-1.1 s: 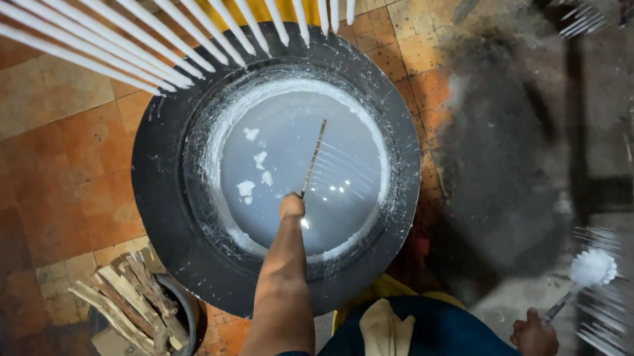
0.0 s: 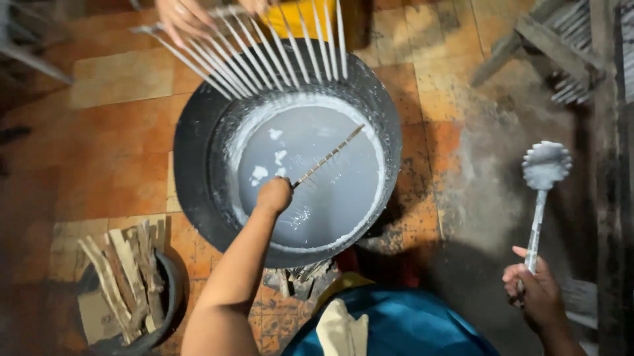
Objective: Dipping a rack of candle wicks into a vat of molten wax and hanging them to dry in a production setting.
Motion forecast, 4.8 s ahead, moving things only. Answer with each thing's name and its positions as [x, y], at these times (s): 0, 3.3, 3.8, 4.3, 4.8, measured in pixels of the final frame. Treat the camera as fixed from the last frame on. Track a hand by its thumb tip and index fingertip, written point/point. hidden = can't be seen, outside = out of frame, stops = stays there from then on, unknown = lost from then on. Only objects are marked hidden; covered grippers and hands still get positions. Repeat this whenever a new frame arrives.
wooden rod with hanging wicks: [302, 180] hidden hidden [48, 261] [174, 124]
wax-coated metal ladle: [540, 203] [335, 152] [307, 185] [269, 174] [360, 205]
right hand: [519, 266]/[517, 250] [347, 144]/[356, 142] [327, 183]/[324, 185] [310, 177]/[302, 172] [414, 250]/[407, 234]

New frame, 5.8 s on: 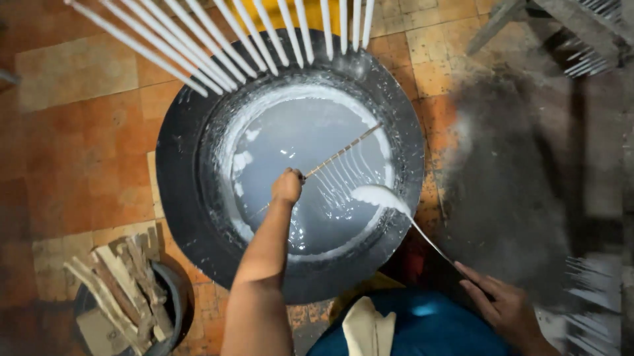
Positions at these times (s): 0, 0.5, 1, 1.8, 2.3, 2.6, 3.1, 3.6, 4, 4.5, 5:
wooden rod with hanging wicks: [309, 175] [316, 168] [317, 169] [313, 200] [297, 228] [293, 239] [303, 281] [300, 260] [299, 228] [301, 237] [314, 216]
wax-coated metal ladle: [412, 221] [465, 223] [507, 222] [530, 95] [527, 49] [543, 55] [593, 73] outside outside outside [631, 26]
left hand: [301, 180]/[303, 181] [307, 176]/[306, 177] [309, 179]/[305, 180] [294, 203]/[283, 197] [272, 263]/[263, 247] [259, 281]/[250, 267] outside outside [237, 287]/[224, 273] [259, 297]/[221, 274] [272, 263]/[265, 244]
right hand: [466, 291]/[459, 266] [488, 298]/[483, 285] [489, 309]/[482, 286] [506, 167]/[489, 159] [511, 114]/[471, 117] [515, 108]/[474, 118] [552, 109]/[512, 123] [586, 78]/[538, 97] [583, 70]/[539, 91] [585, 70]/[542, 93] [578, 73]/[535, 94]

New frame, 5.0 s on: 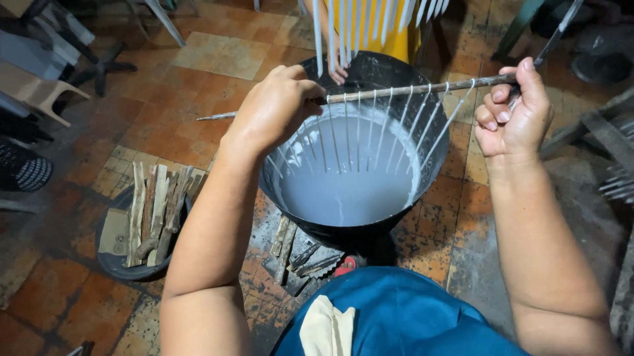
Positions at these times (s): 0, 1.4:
wooden rod with hanging wicks: [357, 96] [350, 180]
wax-coated metal ladle: [555, 40] [437, 139]
left hand: [321, 110]/[323, 99] [340, 186]/[338, 184]
right hand: [528, 62]/[506, 75] [403, 178]/[409, 183]

